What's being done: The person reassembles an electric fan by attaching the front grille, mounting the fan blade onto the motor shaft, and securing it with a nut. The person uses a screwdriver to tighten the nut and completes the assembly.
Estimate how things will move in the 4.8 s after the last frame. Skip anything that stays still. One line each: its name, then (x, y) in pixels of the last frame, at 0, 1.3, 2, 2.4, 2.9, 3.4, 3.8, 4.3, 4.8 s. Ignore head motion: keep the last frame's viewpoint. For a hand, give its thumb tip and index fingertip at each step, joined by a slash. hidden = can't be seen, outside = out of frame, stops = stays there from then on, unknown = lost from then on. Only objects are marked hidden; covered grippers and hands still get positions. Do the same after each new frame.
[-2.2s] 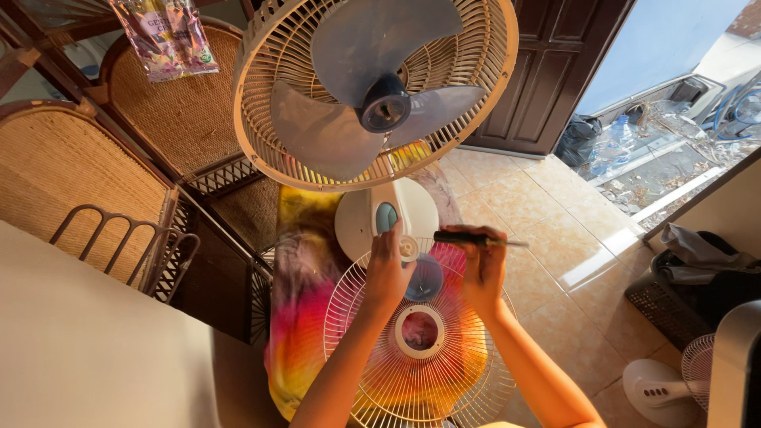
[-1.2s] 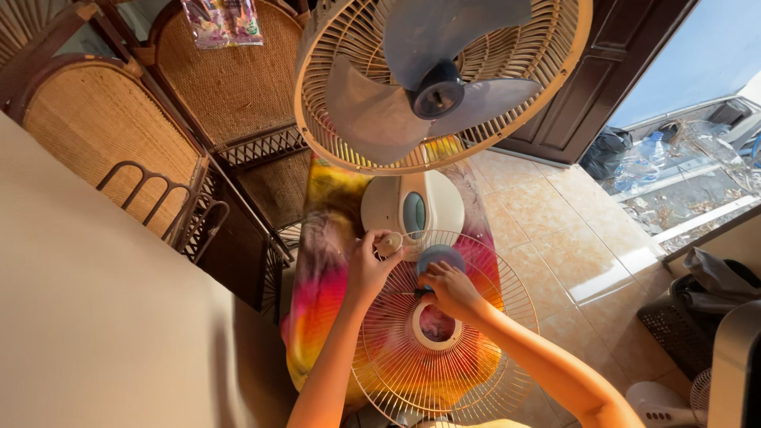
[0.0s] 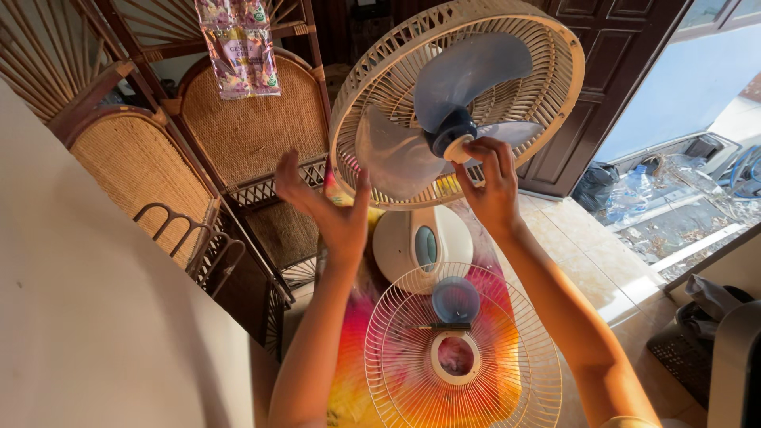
left hand: (367, 174)/(297, 157) (444, 161)/(432, 126) (449, 159)/(436, 119) (447, 158)/(434, 118) (448, 157)/(434, 120) (449, 161)/(434, 122) (447, 157)/(434, 122) (448, 159)/(433, 123) (453, 163)/(434, 124)
right hand: (456, 162)/(469, 148) (448, 158)/(471, 153) (449, 159)/(472, 154) (463, 136)/(470, 150) (447, 153)/(472, 152) (452, 165)/(479, 141) (457, 143)/(470, 155) (445, 158)/(470, 158) (451, 164)/(477, 145)

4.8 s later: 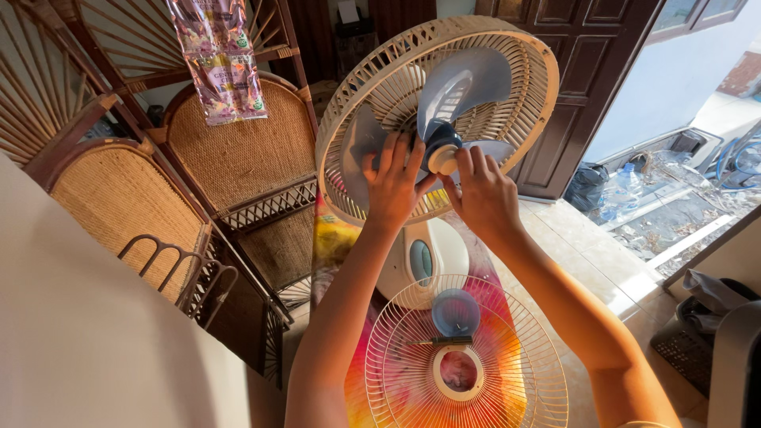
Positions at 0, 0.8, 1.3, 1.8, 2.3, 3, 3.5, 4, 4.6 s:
cream plastic blade nut: (445, 159) (493, 223) (538, 322) (531, 342) (516, 328) (476, 249) (447, 164) (441, 166) (437, 157)
left hand: (440, 175)/(418, 139) (435, 171)/(411, 136) (542, 337)/(513, 268) (559, 359)/(538, 307) (533, 344)/(527, 300) (468, 258)/(481, 242) (439, 181)/(402, 139) (439, 179)/(408, 147) (432, 169)/(404, 143)
right hand: (438, 178)/(461, 157) (518, 210)/(490, 234) (534, 300)/(509, 312) (508, 320)/(484, 325) (506, 313)/(482, 314) (484, 253)/(476, 242) (441, 178)/(455, 158) (441, 184)/(443, 163) (427, 171)/(456, 158)

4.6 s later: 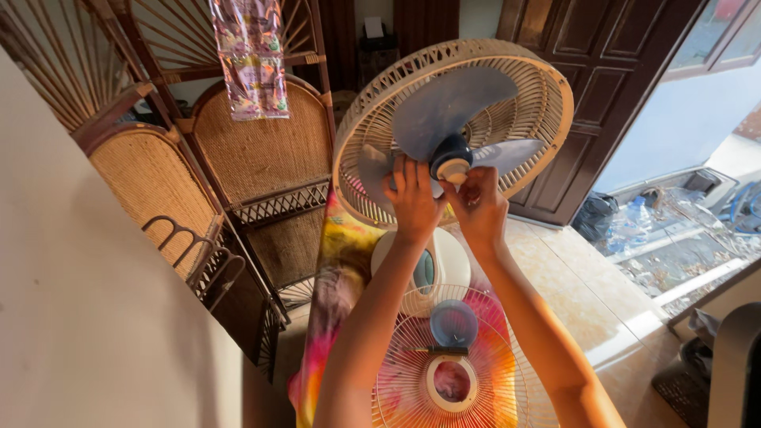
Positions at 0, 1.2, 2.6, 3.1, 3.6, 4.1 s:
translucent blue-grey fan blade: (449, 155) (449, 156) (461, 156) stops
left hand: (447, 182)/(423, 156) (451, 187)/(424, 158) (467, 161)/(445, 131) (478, 103)/(462, 95) (437, 153)/(404, 147) (391, 210)/(366, 197)
right hand: (443, 183)/(471, 173) (458, 191)/(451, 172) (453, 185)/(472, 179) stops

